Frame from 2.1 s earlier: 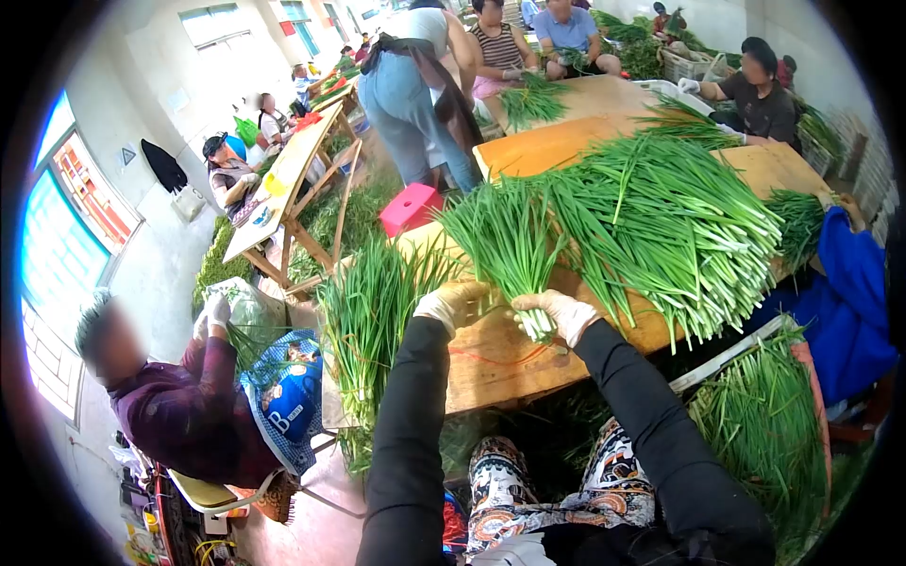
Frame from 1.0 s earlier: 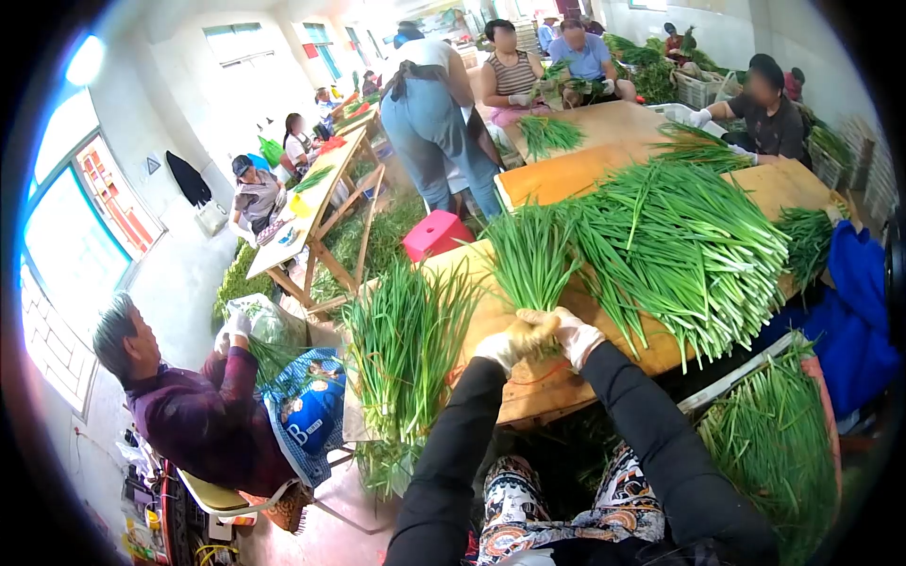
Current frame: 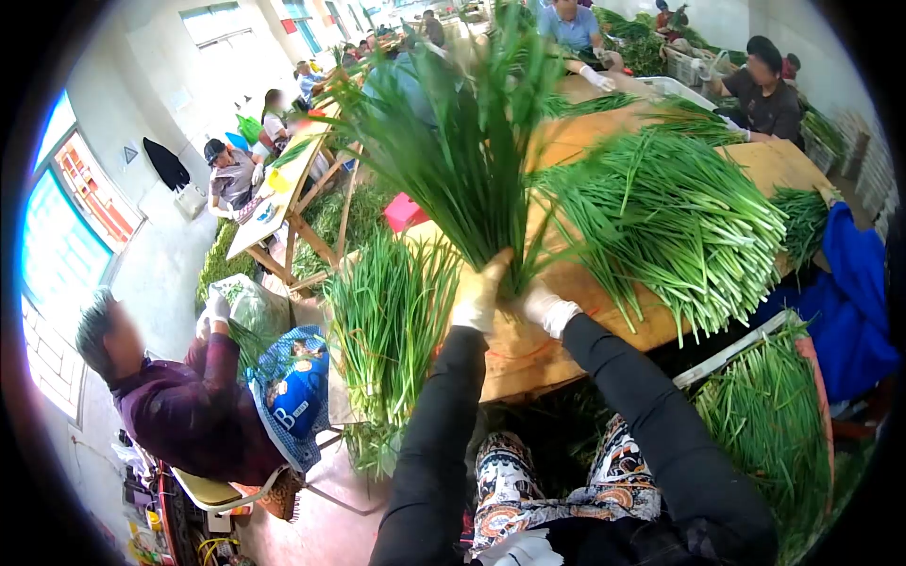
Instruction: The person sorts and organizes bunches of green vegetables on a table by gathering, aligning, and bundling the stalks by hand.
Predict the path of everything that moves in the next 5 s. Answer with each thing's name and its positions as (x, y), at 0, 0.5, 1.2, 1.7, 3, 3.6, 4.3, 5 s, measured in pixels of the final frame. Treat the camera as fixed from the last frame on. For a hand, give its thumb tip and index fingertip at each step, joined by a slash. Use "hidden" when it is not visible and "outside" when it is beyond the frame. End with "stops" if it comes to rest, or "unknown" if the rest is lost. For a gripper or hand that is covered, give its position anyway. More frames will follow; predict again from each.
bunch of green chives: (474, 191) (500, 257) (478, 207) (528, 248) (409, 278) (401, 324) (389, 349) (419, 349)
left hand: (509, 260)/(503, 247) (519, 282)/(525, 285) (509, 272)/(515, 263) (510, 318)/(506, 314) (420, 314)/(439, 303) (429, 398)/(440, 348) (392, 416)/(432, 354) (411, 417)/(465, 361)
right hand: (516, 283)/(502, 268) (505, 316)/(500, 319) (496, 301)/(507, 304) (532, 306)/(521, 305) (515, 355)/(514, 315) (477, 440)/(470, 430) (451, 455)/(441, 397) (479, 447)/(475, 384)

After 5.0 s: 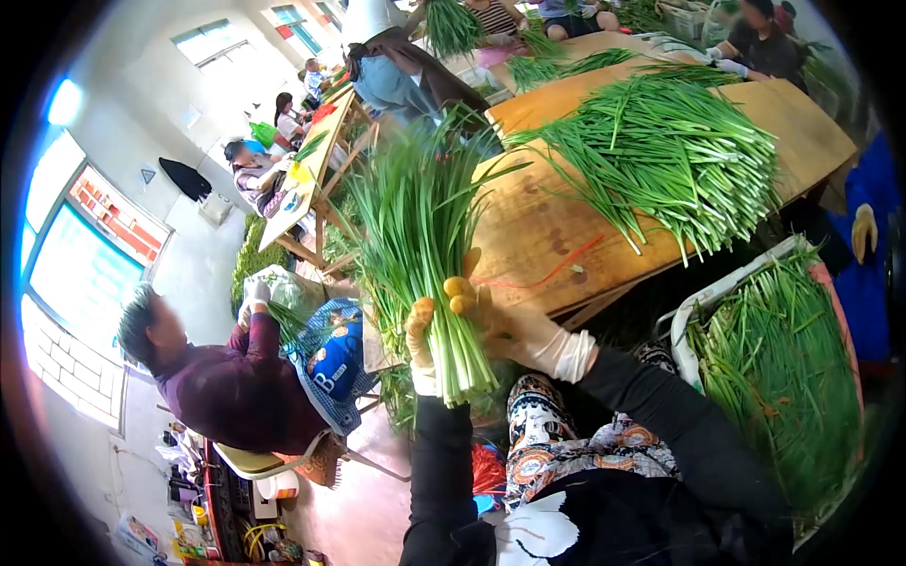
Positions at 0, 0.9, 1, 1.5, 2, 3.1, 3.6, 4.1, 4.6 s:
bunch of green chives: (430, 258) (509, 225) (510, 218) (519, 225) (522, 241) (521, 235) stops
left hand: (421, 305)/(469, 263) (519, 275)/(474, 256) (520, 285)/(470, 262) (538, 288)/(481, 252) (481, 295)/(477, 277) (549, 272)/(538, 237) (552, 277)/(545, 243) (544, 269)/(540, 236) (549, 286)/(532, 233)
right hand: (492, 353)/(484, 294) (580, 275)/(588, 273) (605, 327)/(611, 321) (559, 268)/(558, 260) (576, 266)/(573, 259) (575, 355)/(577, 340) (542, 375)/(542, 373) (557, 297)/(567, 281) (565, 320)/(565, 273)

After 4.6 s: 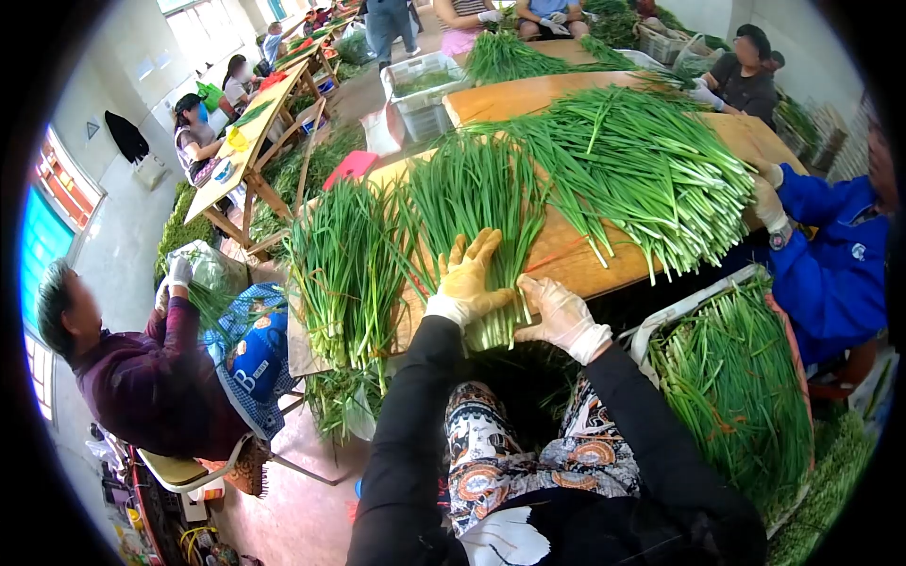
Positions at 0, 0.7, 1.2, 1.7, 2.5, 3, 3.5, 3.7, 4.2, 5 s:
bunch of green chives: hidden hidden hidden hidden hidden (623, 152) (616, 174) (607, 172) (605, 178) (603, 181)
left hand: (512, 296)/(496, 234) (516, 307)/(493, 241) (508, 292)/(490, 240) (523, 295)/(514, 247) (595, 142)/(571, 122) (598, 137)/(595, 131) (603, 218)/(603, 229) (618, 196)/(619, 236) (651, 219)/(633, 228) (628, 218)/(631, 221)
right hand: (526, 334)/(529, 282) (519, 316)/(527, 278) (517, 336)/(521, 329) (569, 288)/(584, 279) (698, 159)/(700, 163) (688, 164)/(690, 164) (675, 168)/(676, 154) (642, 223)/(642, 193) (645, 197)/(661, 193) (651, 243)/(669, 200)

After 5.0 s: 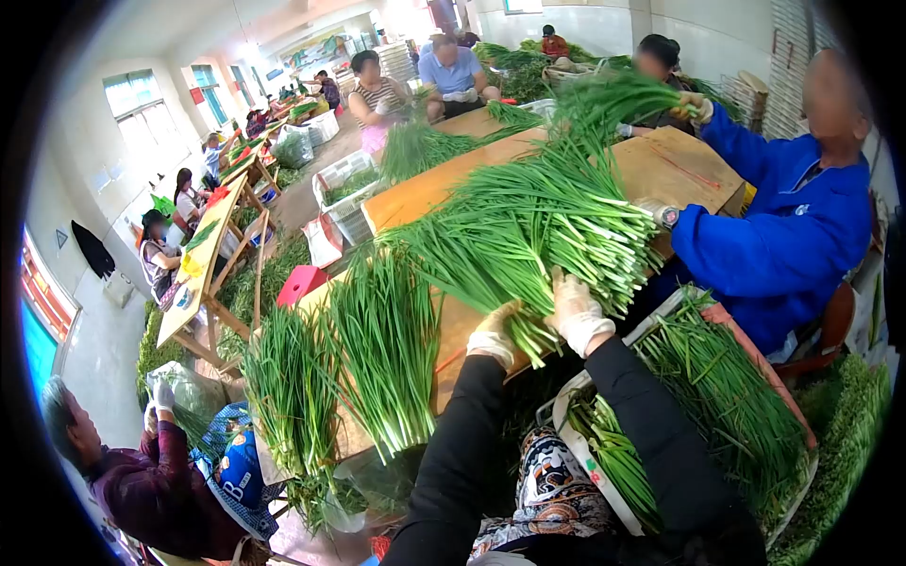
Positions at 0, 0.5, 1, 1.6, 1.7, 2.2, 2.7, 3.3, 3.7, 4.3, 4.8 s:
bunch of green chives: (481, 276) (474, 277) (481, 271) (394, 290) (392, 285) (496, 296) (466, 199) (450, 225) (449, 229) (441, 188) (506, 192)
left hand: (514, 304)/(519, 305) (505, 298)/(516, 300) (507, 313)/(515, 315) (406, 353)/(424, 322) (404, 371)/(421, 331) (534, 404)/(474, 364) (504, 297)/(465, 236) (486, 297)/(466, 248) (490, 294)/(485, 269) (492, 252)/(477, 236) (537, 246)/(513, 221)
right hand: (542, 320)/(554, 271) (520, 336)/(523, 320) (508, 357)/(521, 355) (577, 248)/(551, 216) (569, 252)/(546, 222) (489, 367)/(485, 354) (473, 358)/(468, 304) (461, 313)/(448, 262) (460, 310)/(445, 286) (466, 336)/(448, 273) (480, 300)/(484, 241)

